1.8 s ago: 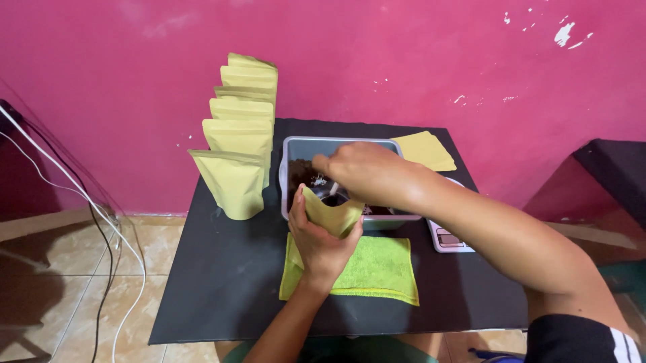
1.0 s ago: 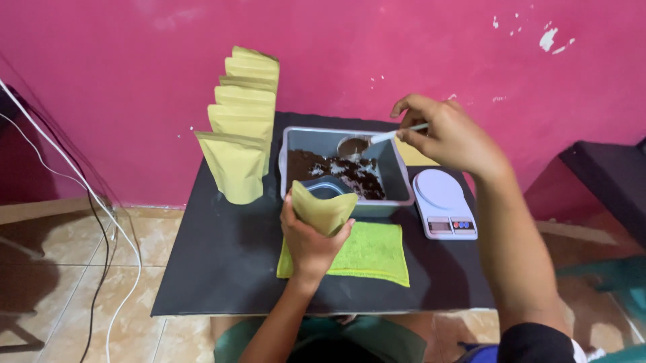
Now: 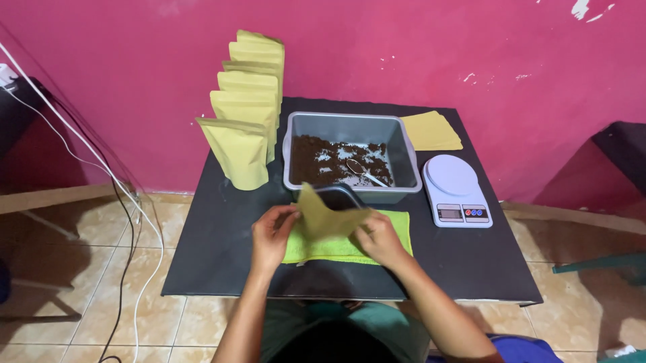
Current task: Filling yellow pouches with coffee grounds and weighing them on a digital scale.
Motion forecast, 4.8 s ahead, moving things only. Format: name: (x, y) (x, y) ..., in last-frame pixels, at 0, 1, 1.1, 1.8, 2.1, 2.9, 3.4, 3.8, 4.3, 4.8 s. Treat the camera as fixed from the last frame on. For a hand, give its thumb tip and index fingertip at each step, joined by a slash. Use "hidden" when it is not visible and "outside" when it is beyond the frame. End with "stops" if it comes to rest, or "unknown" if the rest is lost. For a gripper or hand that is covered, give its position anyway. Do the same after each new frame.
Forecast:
open yellow pouch: (329, 220) (351, 209) (352, 209) (354, 206) (354, 206) (354, 206) (354, 206) (354, 206) (354, 210) (473, 153)
left hand: (298, 215)/(298, 210) (321, 217)/(321, 214) (323, 219)/(322, 215) (312, 248)/(289, 228) (305, 253)/(295, 229) (260, 248)/(213, 226) (289, 284)/(258, 241) (196, 282)/(206, 277) (318, 219)/(319, 204) (434, 170)/(432, 168)
right hand: (350, 224)/(347, 229) (371, 224)/(370, 224) (375, 222)/(373, 224) (298, 282)/(316, 291) (301, 261)/(318, 278) (365, 279)/(370, 289) outside/(223, 356) (333, 287)/(330, 292) (380, 225)/(377, 223) (487, 168)/(483, 169)

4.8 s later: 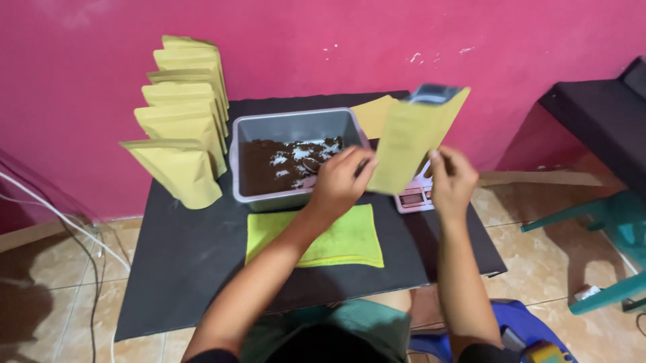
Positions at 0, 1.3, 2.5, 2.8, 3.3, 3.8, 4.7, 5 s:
open yellow pouch: (416, 138) (430, 125) (431, 124) (431, 124) (431, 124) (431, 124) (435, 128) (422, 138)
left hand: (379, 161)/(377, 160) (400, 137)/(399, 135) (386, 141)/(395, 123) (390, 132)/(398, 114) (368, 177)/(357, 179) (369, 170)/(359, 175) (403, 141)/(402, 143) (381, 158)/(381, 155)
right hand: (434, 151)/(430, 152) (448, 136)/(445, 133) (477, 140)/(473, 129) (473, 134)/(467, 134) (468, 133)/(460, 141) (466, 135)/(457, 140) (451, 139)/(448, 134) (435, 156)/(427, 159)

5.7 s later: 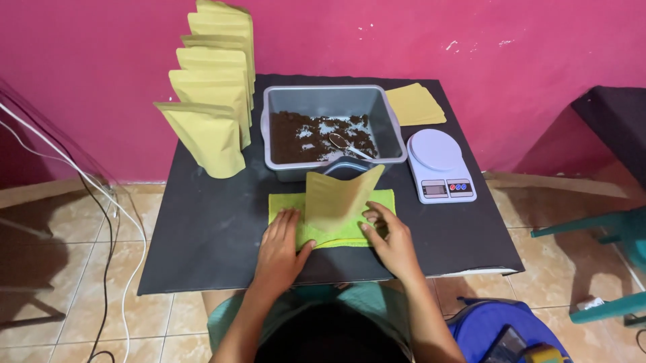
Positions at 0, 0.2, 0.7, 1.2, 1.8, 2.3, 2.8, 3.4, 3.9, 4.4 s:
open yellow pouch: (338, 198) (338, 198) (340, 197) (345, 184) (338, 193) (341, 192) (337, 195) (341, 193) (356, 163) (345, 194)
left hand: (312, 243)/(299, 212) (312, 248)/(303, 220) (304, 222)/(306, 220) (303, 213)/(304, 207) (315, 336)/(322, 324) unknown
right hand: (362, 227)/(368, 204) (365, 232)/(368, 208) (360, 216)/(361, 216) (365, 206)/(365, 207) (356, 220)/(361, 210) (358, 221)/(362, 210) (358, 223)/(361, 214) (369, 204)/(368, 200) (380, 178)/(379, 180) (373, 186)/(378, 176)

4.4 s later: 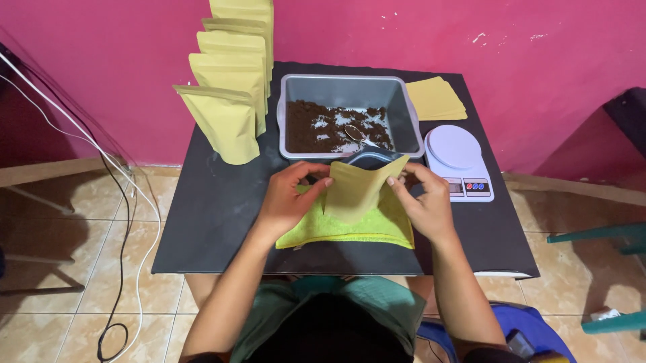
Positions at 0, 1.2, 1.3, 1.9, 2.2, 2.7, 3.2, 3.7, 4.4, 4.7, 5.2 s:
open yellow pouch: (359, 188) (358, 184) (359, 184) (359, 183) (379, 148) (360, 185) (359, 188) (355, 189) stops
left hand: (331, 182)/(331, 171) (322, 207)/(323, 200) (322, 206)/(322, 200) (324, 197)/(325, 191) (335, 175)/(333, 169) (333, 182)/(326, 164) (334, 205)/(329, 189) (324, 202)/(322, 199) (345, 242)/(334, 209) (309, 231)/(298, 211) (314, 232)/(302, 208)
right hand: (389, 181)/(394, 172) (376, 204)/(383, 207) (377, 204)/(380, 201) (380, 195)/(380, 199) (403, 168)/(401, 170) (391, 177)/(397, 166) (390, 182)/(386, 181) (376, 191)/(382, 195) (330, 271)/(335, 261) (310, 264)/(310, 243) (311, 264)/(313, 250)

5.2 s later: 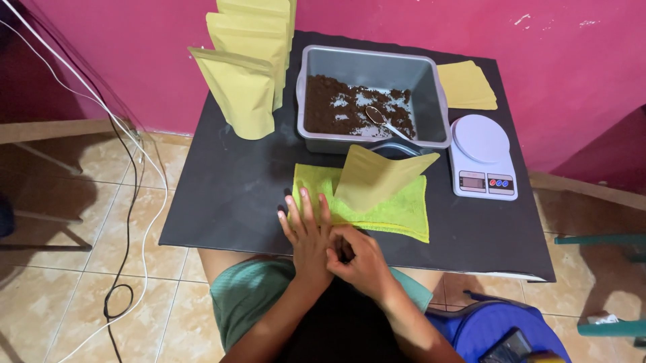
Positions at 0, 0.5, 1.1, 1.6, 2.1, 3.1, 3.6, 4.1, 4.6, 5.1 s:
open yellow pouch: (380, 177) (380, 177) (380, 177) (380, 177) (380, 177) (410, 132) (386, 180) (376, 181) stops
left hand: (331, 219)/(321, 193) (327, 220)/(322, 192) (319, 218)/(323, 191) (324, 217)/(321, 192) (317, 224)/(308, 184) (362, 147)/(363, 142) (360, 160)/(365, 143) (339, 196)/(340, 186) stops
right hand: (326, 251)/(329, 238) (326, 253)/(328, 238) (328, 254)/(327, 244) (336, 260)/(329, 241) (389, 228)/(394, 233) (440, 153)/(441, 154) (423, 173)/(433, 150) (393, 198)/(403, 192) (391, 199)/(403, 200) (397, 198)/(406, 197)

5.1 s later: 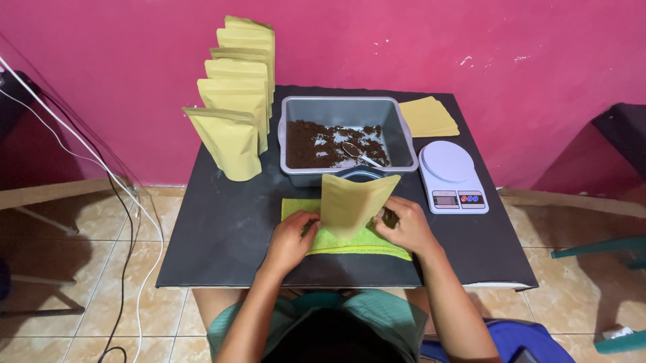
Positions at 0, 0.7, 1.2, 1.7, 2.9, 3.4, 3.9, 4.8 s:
open yellow pouch: (352, 203) (353, 199) (374, 158) (353, 201) (351, 201) (374, 165) (378, 151) (352, 209)
left hand: (317, 225)/(321, 219) (325, 213)/(325, 209) (332, 179)/(331, 180) (335, 184)/(334, 171) (320, 227)/(320, 223) (331, 199)/(332, 196) (330, 188)/(330, 185) (296, 188)/(297, 196)
right hand: (373, 219)/(381, 218) (376, 211)/(378, 212) (396, 175)/(398, 176) (388, 180)/(392, 169) (364, 224)/(374, 224) (391, 189)/(389, 190) (394, 181)/(395, 183) (407, 171)/(397, 178)

